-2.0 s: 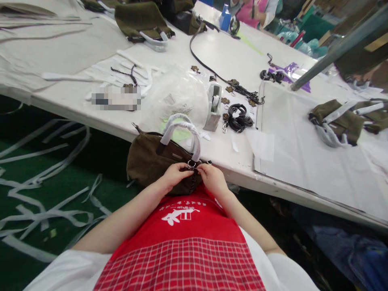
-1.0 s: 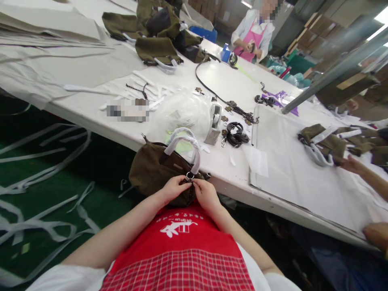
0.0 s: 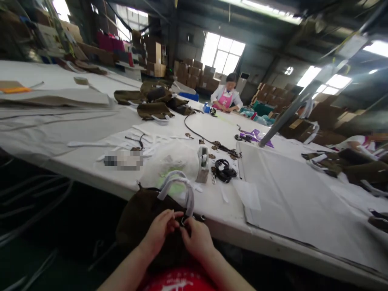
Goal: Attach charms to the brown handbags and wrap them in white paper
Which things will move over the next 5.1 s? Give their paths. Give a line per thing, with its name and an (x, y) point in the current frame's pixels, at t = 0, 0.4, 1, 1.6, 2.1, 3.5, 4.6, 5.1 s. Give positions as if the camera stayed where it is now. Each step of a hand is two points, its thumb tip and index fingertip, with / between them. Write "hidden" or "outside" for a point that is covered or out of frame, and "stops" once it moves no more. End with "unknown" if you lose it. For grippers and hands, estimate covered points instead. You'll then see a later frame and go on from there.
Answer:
brown handbag with white-wrapped handles: (149, 218) (152, 216) (153, 217) (153, 217) (157, 216) (155, 217) (154, 218) (157, 217)
flower charm with braided cord: (182, 224) (182, 230) (185, 231) (188, 225) (191, 231) (190, 235) (184, 231) (184, 232)
small white wrapping paper sheet: (247, 194) (247, 194) (247, 194) (247, 194) (247, 194) (247, 194) (247, 194) (238, 195)
left hand: (176, 209)/(177, 219) (182, 223)/(178, 223) (188, 225)/(188, 226) (188, 223)/(188, 225) (193, 225)/(192, 227) (190, 235)/(190, 242) (192, 231)/(191, 231) (191, 229)/(189, 232)
right hand: (185, 229)/(184, 226) (186, 230)/(185, 226) (188, 223)/(186, 225) (191, 223)/(190, 224) (196, 230)/(191, 230) (189, 240)/(190, 250) (202, 224)/(201, 221) (248, 199)/(248, 196)

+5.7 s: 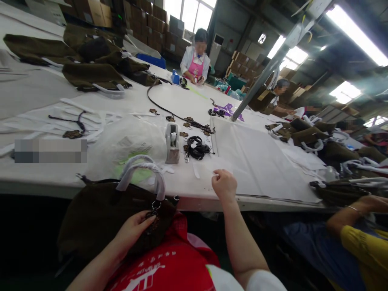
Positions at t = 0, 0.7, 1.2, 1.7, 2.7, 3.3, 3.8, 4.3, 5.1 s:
brown handbag with white-wrapped handles: (114, 214) (113, 217) (114, 215) (108, 216) (101, 214) (109, 219) (106, 221) (106, 215) (109, 217)
flower charm with braided cord: (152, 218) (151, 221) (150, 223) (143, 217) (145, 221) (144, 233) (142, 233) (133, 237) (127, 243)
small white wrapping paper sheet: (209, 175) (213, 180) (217, 180) (178, 244) (135, 247) (140, 251) (137, 253) (124, 252) (133, 249)
left hand: (159, 215)/(159, 215) (158, 216)/(158, 214) (157, 220)/(157, 218) (155, 205)/(154, 208) (145, 211)/(144, 211) (154, 218)/(155, 214) (153, 215)/(155, 211) (146, 215)/(145, 217) (146, 212)/(149, 199)
right hand: (216, 178)/(213, 175) (216, 179)/(238, 172) (229, 173)/(233, 170) (176, 218)/(179, 217) (153, 213)/(152, 209) (150, 213)/(156, 217) (160, 203)/(153, 215) (149, 206)/(152, 217) (151, 206)/(150, 214)

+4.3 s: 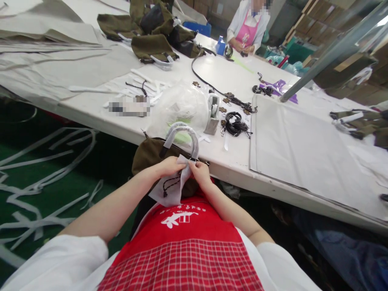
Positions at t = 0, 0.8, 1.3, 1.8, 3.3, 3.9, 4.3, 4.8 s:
flower charm with braided cord: (176, 178) (173, 180) (171, 181) hidden hidden (170, 187) hidden hidden
small white wrapping paper sheet: (172, 184) (177, 185) (174, 184) (176, 179) (178, 181) (172, 185) (173, 182) (177, 171)
left hand: (187, 166)/(185, 168) (187, 164)/(189, 156) (187, 164)/(184, 163) (189, 165)/(186, 168) (190, 167)/(189, 169) (184, 159)/(185, 170) (173, 176)/(175, 173) (172, 182)/(174, 178)
right hand: (188, 161)/(189, 170) (190, 161)/(188, 168) (192, 160)/(190, 169) (214, 128)/(214, 131) (187, 164)/(194, 170) (187, 175)/(186, 175) (174, 173)/(176, 178) (176, 169)/(174, 175)

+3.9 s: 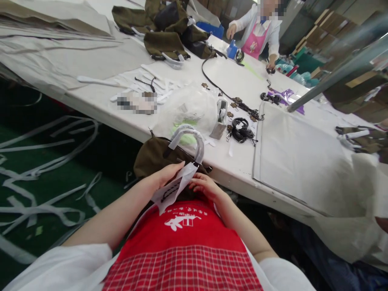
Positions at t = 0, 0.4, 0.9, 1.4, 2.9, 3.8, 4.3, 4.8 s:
small white wrapping paper sheet: (175, 188) (175, 184) (180, 173) (172, 180) (173, 181) (173, 184) (170, 185) (170, 178)
left hand: (188, 162)/(188, 173) (176, 179)/(178, 175) (175, 185)/(177, 180) (170, 174)/(169, 178) (178, 180)/(176, 183) (180, 180)/(179, 184) (176, 179)/(176, 183) (162, 195)/(161, 176)
right hand: (190, 178)/(188, 178) (177, 175)/(178, 180) (179, 171)/(177, 177) (176, 170)/(178, 176) (222, 122)/(222, 126) (178, 178)/(184, 184) (177, 181)/(179, 186) (166, 182)/(166, 190)

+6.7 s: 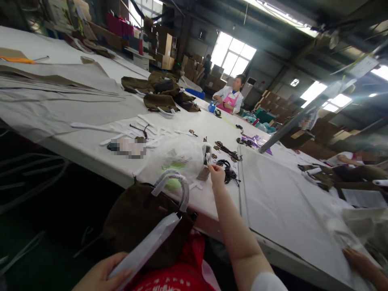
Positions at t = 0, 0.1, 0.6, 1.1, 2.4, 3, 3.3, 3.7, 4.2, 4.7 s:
brown handbag with white-wrapped handles: (145, 218) (144, 218) (145, 218) (143, 214) (146, 216) (151, 225) (155, 229) (153, 225) (145, 244) (139, 253)
small white wrapping paper sheet: (147, 247) (147, 246) (148, 247) (148, 241) (150, 245) (146, 257) (126, 283) (134, 284) hidden hidden
piece of clear tape: (208, 163) (208, 163) (197, 192) (135, 268) hidden hidden hidden hidden hidden hidden
left hand: (134, 268)/(137, 267) (135, 266)/(137, 267) (140, 267)/(138, 267) (136, 268)/(136, 269) (138, 257)/(137, 270) (131, 212)/(128, 196) (144, 210)/(155, 198) (139, 231)/(137, 232) outside (122, 235)/(132, 207)
right hand: (208, 165)/(209, 167) (208, 167)/(208, 170) (195, 188)/(197, 192) (136, 267)/(138, 277) (135, 277)/(138, 283) (178, 213)/(181, 206) (172, 251)/(164, 252) (175, 245)/(165, 249) (154, 244)/(149, 234) (151, 261)/(141, 262)

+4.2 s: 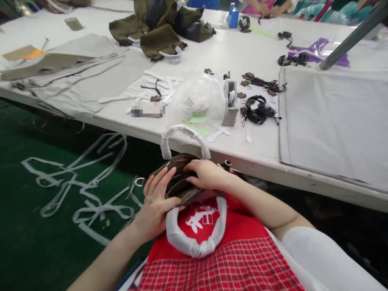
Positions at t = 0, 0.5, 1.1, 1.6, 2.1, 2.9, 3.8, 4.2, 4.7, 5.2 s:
brown handbag with white-wrapped handles: (182, 179) (182, 184) (191, 178) (194, 184) (195, 185) (189, 188) (184, 181) (186, 181) (196, 182) (193, 181)
left hand: (183, 205)/(180, 208) (159, 174)/(161, 156) (179, 165)/(182, 165) (183, 168)/(185, 171) (186, 172)/(185, 175) (188, 177)/(186, 176) (182, 168)/(181, 170) (179, 166)/(180, 167) (181, 174)/(185, 172) (180, 174)/(183, 172)
right hand: (189, 179)/(184, 173) (192, 189)/(185, 189) (181, 196)/(178, 201) (184, 180)/(187, 182) (189, 183)/(189, 183) (189, 182)/(186, 181) (191, 176)/(190, 174) (192, 178)/(188, 174) (190, 122)/(192, 128) (187, 129)/(190, 128)

